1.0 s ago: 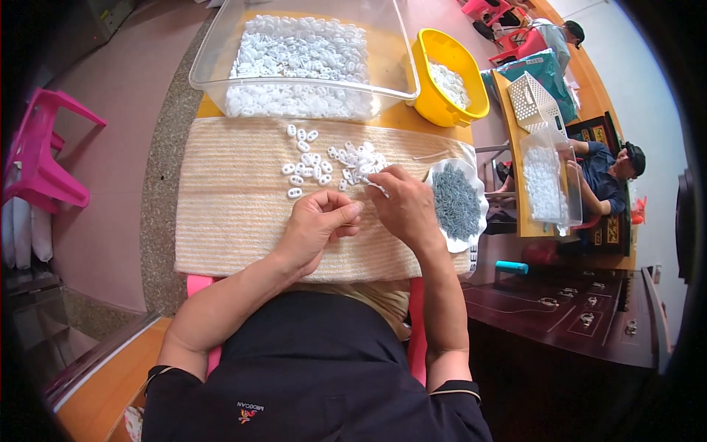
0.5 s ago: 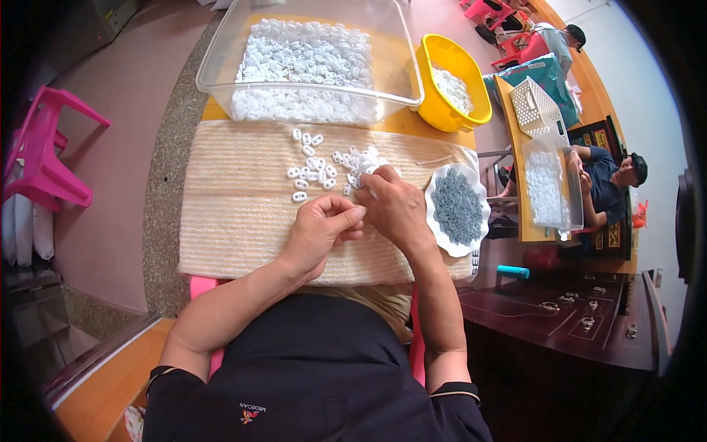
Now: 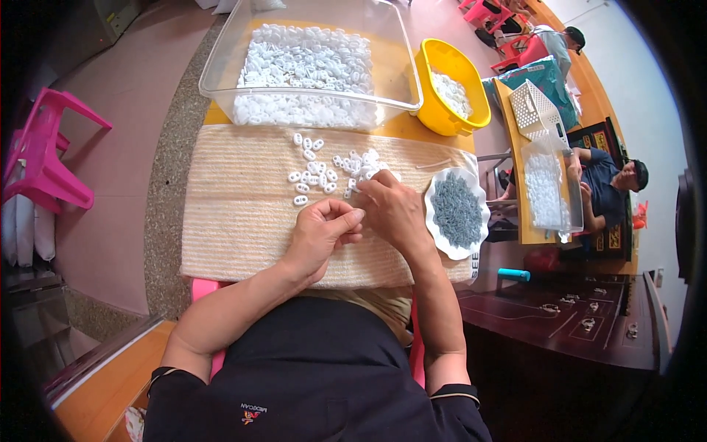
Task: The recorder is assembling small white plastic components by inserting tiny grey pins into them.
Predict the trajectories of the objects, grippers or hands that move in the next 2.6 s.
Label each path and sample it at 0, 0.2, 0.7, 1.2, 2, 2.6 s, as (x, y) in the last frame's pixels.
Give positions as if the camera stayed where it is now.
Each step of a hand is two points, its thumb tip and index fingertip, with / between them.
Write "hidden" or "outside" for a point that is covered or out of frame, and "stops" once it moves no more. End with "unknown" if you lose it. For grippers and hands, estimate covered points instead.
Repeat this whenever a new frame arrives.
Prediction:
small white oval plastic component: (355, 187) (354, 190) (351, 200) (354, 208) stops
left hand: (358, 213)/(355, 215) (354, 211)/(352, 213) (346, 203)/(348, 201) (347, 202)/(353, 202) (347, 202)/(349, 196) (351, 207)/(353, 201)
right hand: (364, 197)/(366, 192) (355, 204)/(354, 194) (361, 197)/(362, 196) (359, 213)/(356, 207) (387, 227)/(386, 214) (388, 220)/(391, 216)

